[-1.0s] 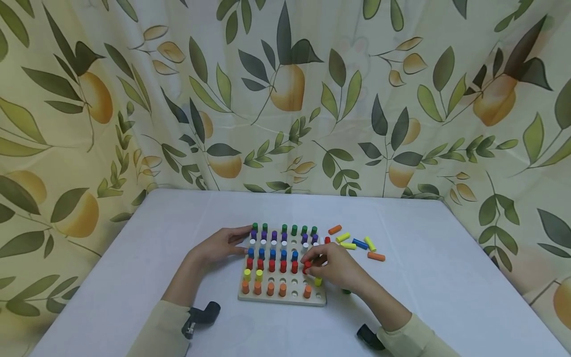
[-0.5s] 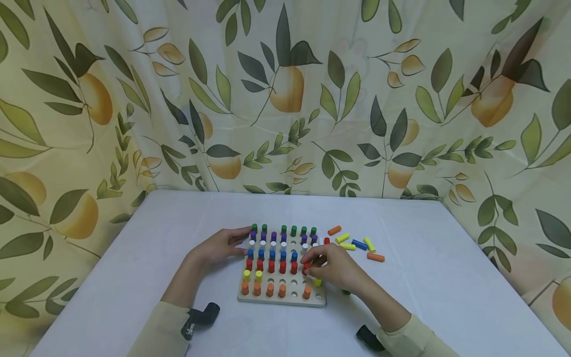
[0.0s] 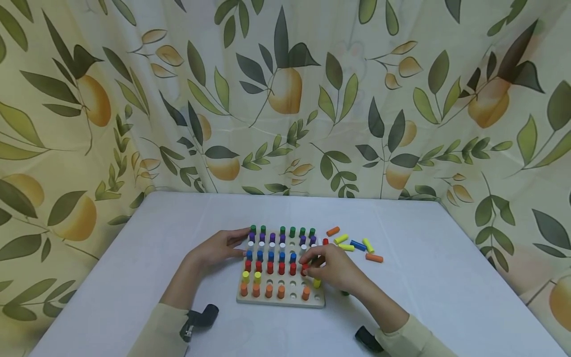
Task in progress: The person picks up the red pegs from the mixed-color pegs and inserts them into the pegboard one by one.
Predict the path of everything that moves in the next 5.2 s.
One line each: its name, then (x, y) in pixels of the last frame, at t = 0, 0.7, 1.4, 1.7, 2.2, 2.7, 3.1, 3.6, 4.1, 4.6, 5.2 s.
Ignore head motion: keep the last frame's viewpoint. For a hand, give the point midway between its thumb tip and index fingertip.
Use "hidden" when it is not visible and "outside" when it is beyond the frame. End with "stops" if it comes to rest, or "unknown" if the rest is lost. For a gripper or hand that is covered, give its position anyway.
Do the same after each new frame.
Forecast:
right hand: (312, 268) (315, 264) (330, 252) (336, 247) stops

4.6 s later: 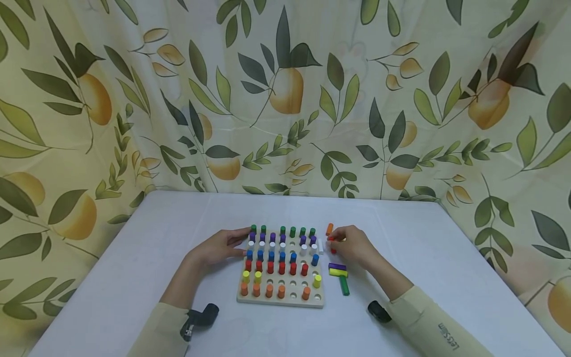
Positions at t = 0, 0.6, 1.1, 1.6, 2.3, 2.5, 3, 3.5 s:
red peg: (332, 241) (329, 242) (329, 250) (331, 255) (327, 264) (325, 264) (320, 266) (318, 268)
right hand: (337, 243) (336, 246) (335, 250) (337, 255) (333, 261) (331, 262) (326, 266) (325, 266)

